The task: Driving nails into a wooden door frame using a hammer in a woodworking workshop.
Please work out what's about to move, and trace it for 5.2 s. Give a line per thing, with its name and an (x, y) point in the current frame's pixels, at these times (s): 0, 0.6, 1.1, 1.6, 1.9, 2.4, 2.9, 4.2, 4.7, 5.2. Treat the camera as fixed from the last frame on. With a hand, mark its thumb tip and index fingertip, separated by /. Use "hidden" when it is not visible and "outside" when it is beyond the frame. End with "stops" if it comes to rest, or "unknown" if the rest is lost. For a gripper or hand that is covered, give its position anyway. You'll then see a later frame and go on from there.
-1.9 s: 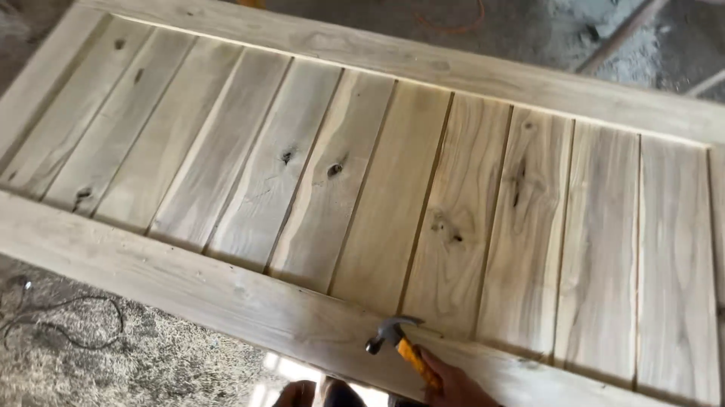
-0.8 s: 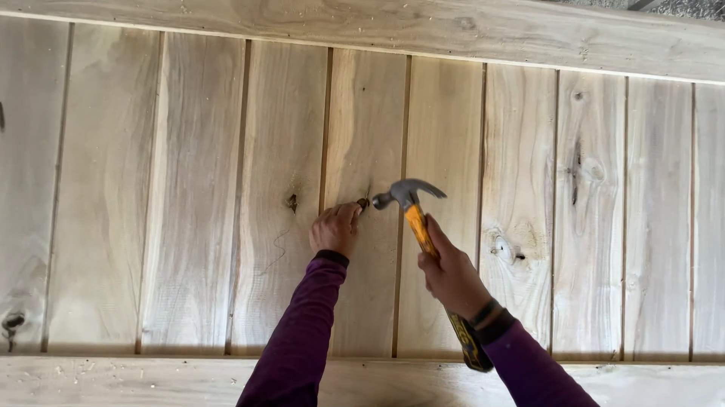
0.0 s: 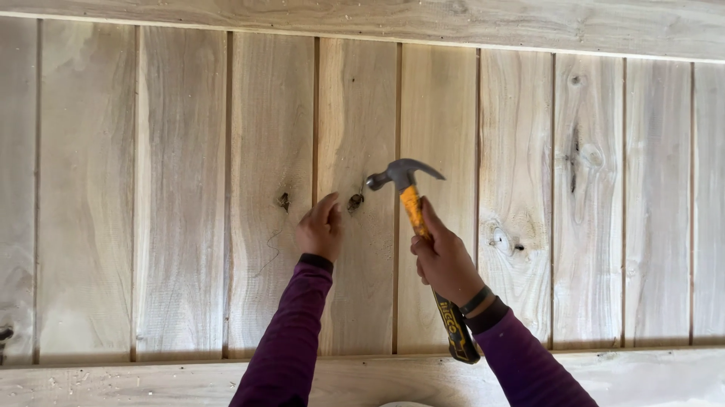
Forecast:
claw hammer with orange and black handle: (417, 218) (411, 217) (418, 212) (412, 221) (408, 220) (407, 211) (393, 225) (395, 238) (399, 260) (408, 293)
left hand: (336, 204)/(336, 199) (313, 218)/(313, 215) (317, 222)/(315, 217) (352, 203)/(350, 206) (352, 205)/(350, 208) (352, 206)/(349, 209) (294, 230)/(293, 231) (294, 231)/(292, 234) (347, 271)/(358, 278) (389, 293)/(404, 284)
right hand: (415, 241)/(424, 197) (407, 245)/(416, 198) (415, 235)/(424, 192) (412, 248)/(420, 204) (409, 244)/(415, 201) (406, 239)/(411, 196) (397, 250)/(404, 206) (388, 257)/(405, 218) (385, 288)/(398, 245) (399, 320)/(408, 273)

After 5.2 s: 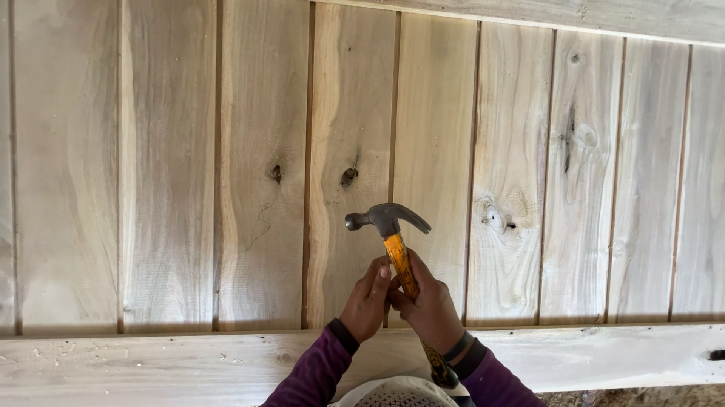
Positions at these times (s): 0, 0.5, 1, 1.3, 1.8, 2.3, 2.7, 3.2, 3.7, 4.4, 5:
claw hammer with orange and black handle: (402, 266) (413, 250) (410, 252) (416, 245) (429, 240) (396, 219) (399, 215) (384, 218) (381, 216) stops
left hand: (383, 265)/(399, 258) (377, 276)/(385, 271) (386, 286)/(386, 282) (378, 269)/(381, 267) (348, 170)/(348, 170) (343, 171)/(347, 168) (344, 174)/(346, 170) (297, 172)/(297, 170) (285, 181)/(283, 181) stops
right hand: (393, 292)/(403, 247) (401, 276)/(410, 238) (394, 280)/(400, 244) (393, 272)/(403, 241) (413, 259)/(422, 230) (383, 238)/(408, 204) (383, 237)/(412, 203) (375, 239)/(404, 206) (373, 240)/(395, 204) stops

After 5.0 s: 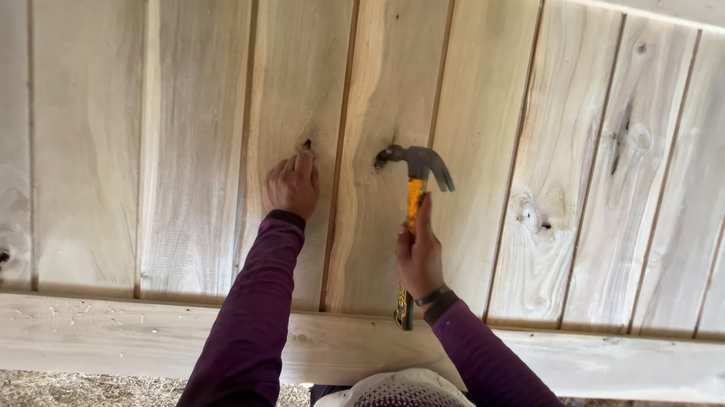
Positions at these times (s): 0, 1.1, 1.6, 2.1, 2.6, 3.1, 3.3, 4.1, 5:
claw hammer with orange and black handle: (415, 203) (441, 259) (442, 246) (445, 237) (462, 224) (447, 176) (425, 169) (420, 165) (420, 185)
left hand: (311, 160)/(310, 158) (410, 266)/(422, 277) (413, 259)/(415, 267) (418, 263)/(418, 260) (378, 169)/(375, 171) (380, 164)/(378, 166) (380, 165)/(378, 167) (376, 167)/(376, 165) (324, 190)/(321, 190)
right hand: (408, 230)/(433, 193) (424, 285)/(455, 237) (423, 274)/(454, 227) (427, 266)/(457, 217) (446, 247)/(473, 203) (444, 208)/(457, 156) (438, 201)/(436, 148) (438, 196)/(432, 142) (423, 213)/(436, 164)

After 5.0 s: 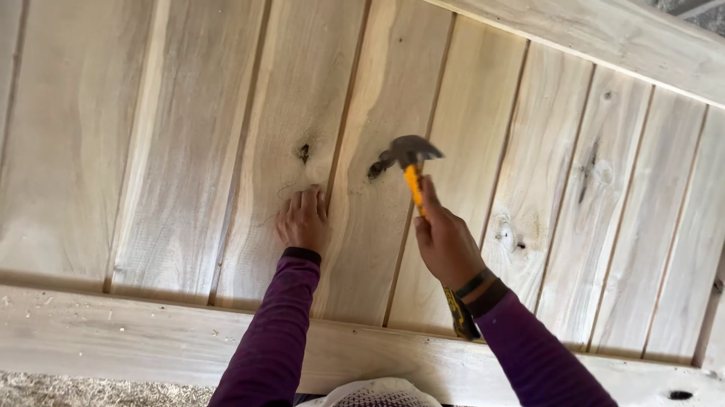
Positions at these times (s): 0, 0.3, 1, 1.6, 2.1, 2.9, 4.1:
claw hammer with orange and black handle: (417, 191) (401, 210) (422, 209) (401, 193) (395, 188) (405, 183) (406, 355)
left hand: (319, 191)/(316, 190) (322, 190)/(320, 192) (321, 191)/(318, 192) (321, 190)/(318, 192) (323, 194)/(320, 195) (325, 191)/(319, 194) (361, 348)/(390, 336)
right hand: (417, 219)/(435, 172) (397, 236)/(416, 199) (414, 229)/(422, 198) (387, 199)/(396, 198) (383, 194)/(395, 190) (391, 193)/(402, 190) (386, 367)/(394, 352)

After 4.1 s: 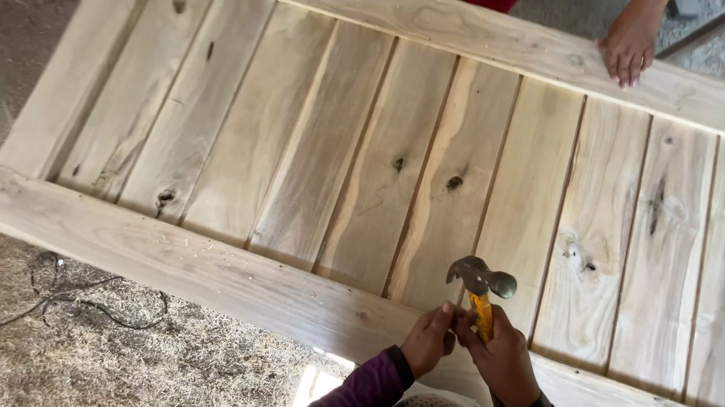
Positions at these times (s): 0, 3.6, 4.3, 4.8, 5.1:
claw hammer with orange and black handle: (484, 318) hidden (161, 244) (158, 243) (157, 236)
left hand: (446, 300)/(468, 306) (163, 215)/(176, 215) (136, 178)/(141, 181) (175, 186)/(187, 193) (175, 187)/(182, 194)

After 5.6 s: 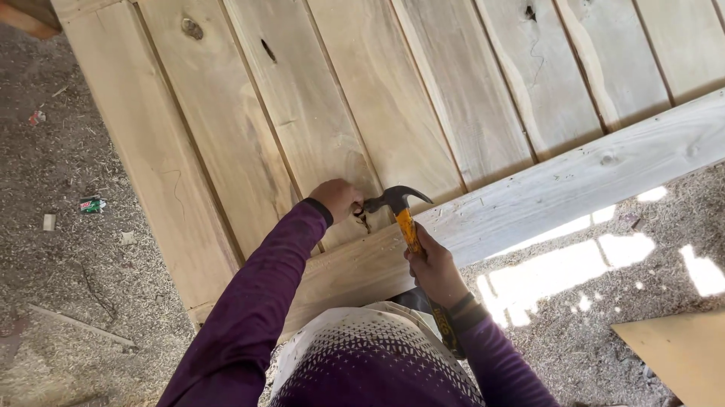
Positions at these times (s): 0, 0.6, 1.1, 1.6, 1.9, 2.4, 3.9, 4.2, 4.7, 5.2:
claw hammer with orange and black handle: (410, 236) (408, 234) (420, 234) (415, 244) (393, 255) (380, 269) (387, 272) (387, 262) (359, 256) (358, 252)
left hand: (354, 208)/(357, 208) (352, 209)/(352, 208) (353, 203)/(352, 204) (356, 204)/(356, 202) (352, 209)/(355, 208) (353, 210)/(357, 209) (262, 179)/(261, 176) stops
right hand: (410, 255)/(412, 219) (409, 257)/(413, 222) (420, 256)/(423, 223) (412, 264)/(421, 235) (384, 274)/(402, 248) (372, 286)/(395, 262) (363, 283)/(399, 268) (363, 277)/(398, 260) (345, 274)/(374, 255) (342, 274)/(373, 254)

